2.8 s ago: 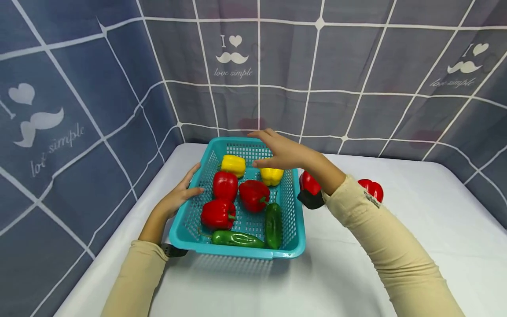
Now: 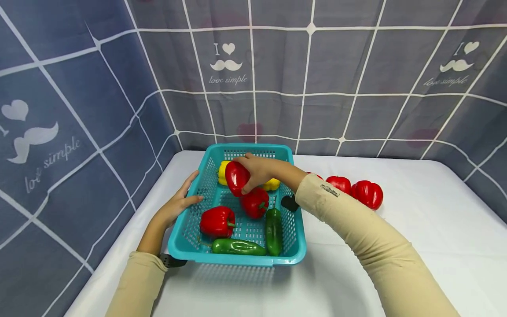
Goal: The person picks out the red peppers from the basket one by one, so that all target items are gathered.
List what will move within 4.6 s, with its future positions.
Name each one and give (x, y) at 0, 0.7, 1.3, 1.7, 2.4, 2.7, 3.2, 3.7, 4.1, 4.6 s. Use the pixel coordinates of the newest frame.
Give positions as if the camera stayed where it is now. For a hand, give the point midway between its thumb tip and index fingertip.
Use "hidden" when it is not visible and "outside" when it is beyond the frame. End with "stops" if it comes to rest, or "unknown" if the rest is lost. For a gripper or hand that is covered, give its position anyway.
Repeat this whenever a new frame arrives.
red bell pepper: (237, 178) (273, 175) (293, 175) (304, 181) (317, 196) (315, 200) (313, 207) (315, 212) stops
right hand: (235, 177) (271, 174) (292, 176) (306, 182) (321, 199) (316, 202) (312, 209) (314, 215) (317, 216) (318, 212)

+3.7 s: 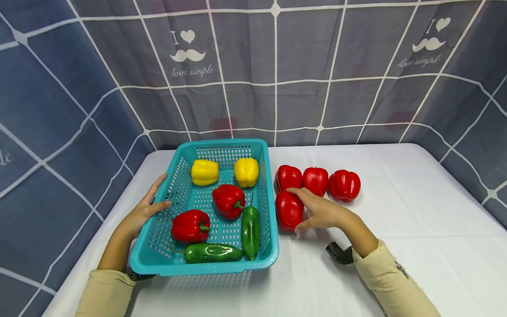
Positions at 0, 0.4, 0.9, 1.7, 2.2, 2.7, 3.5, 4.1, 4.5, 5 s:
red bell pepper: (289, 210) (289, 211) (289, 216) (264, 229) stops
right hand: (289, 212) (292, 213) (293, 209) (283, 193) (255, 187) (233, 197) (230, 202) (226, 205) (220, 207) (217, 201)

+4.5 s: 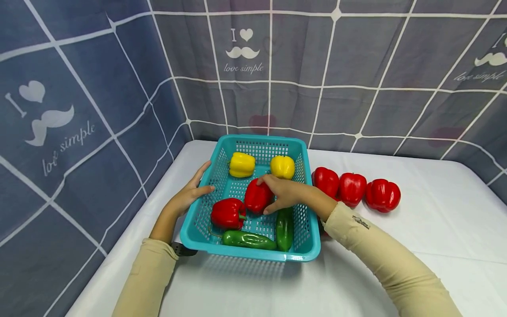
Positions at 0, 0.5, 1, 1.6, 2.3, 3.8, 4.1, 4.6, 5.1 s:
red bell pepper: (257, 196) (256, 194) (256, 195) (257, 197) (258, 197) (260, 198) (261, 199) (269, 198) (277, 195)
right hand: (259, 199) (256, 193) (253, 195) (253, 197) (254, 197) (257, 198) (259, 199) (269, 199) (278, 195)

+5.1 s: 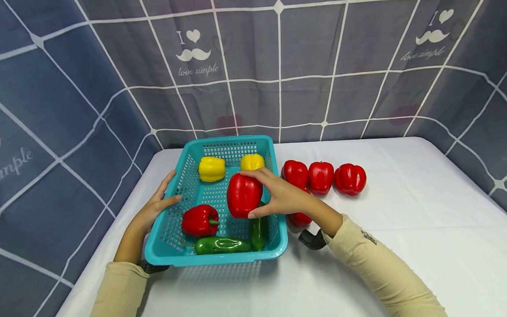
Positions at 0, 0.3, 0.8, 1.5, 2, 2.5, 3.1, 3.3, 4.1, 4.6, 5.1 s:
red bell pepper: (244, 195) (252, 191) (266, 185) (291, 184) (317, 187) (325, 189) (331, 194) (331, 198) (328, 203) stops
right hand: (242, 195) (250, 191) (265, 185) (291, 184) (316, 189) (324, 192) (331, 197) (330, 200) (328, 205) (328, 210) (329, 209)

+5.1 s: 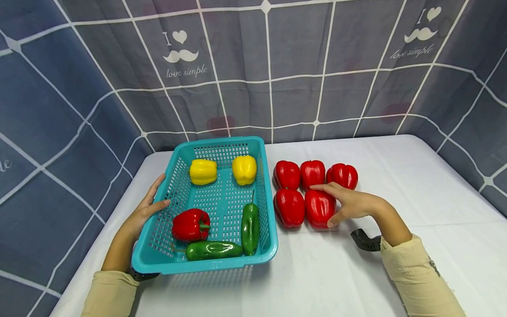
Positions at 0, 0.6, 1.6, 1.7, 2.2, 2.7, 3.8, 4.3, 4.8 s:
red bell pepper: (320, 208) (319, 208) (318, 212) (317, 213) (315, 216) (289, 222) stops
right hand: (321, 210) (321, 209) (323, 207) (322, 207) (320, 206) (317, 199) (261, 182) (219, 190) (202, 220)

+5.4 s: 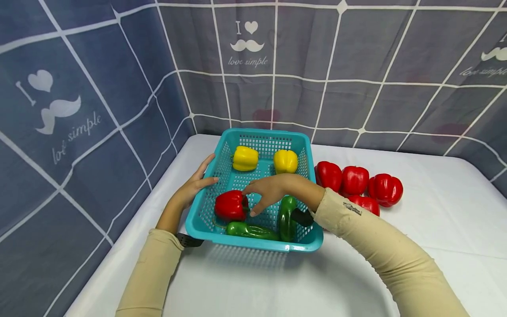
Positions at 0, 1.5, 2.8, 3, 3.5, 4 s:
red bell pepper: (231, 205) (229, 203) (236, 199) (243, 195) (253, 183) (281, 180)
right hand: (243, 206) (223, 205) (231, 199) (239, 193) (252, 186) (281, 181)

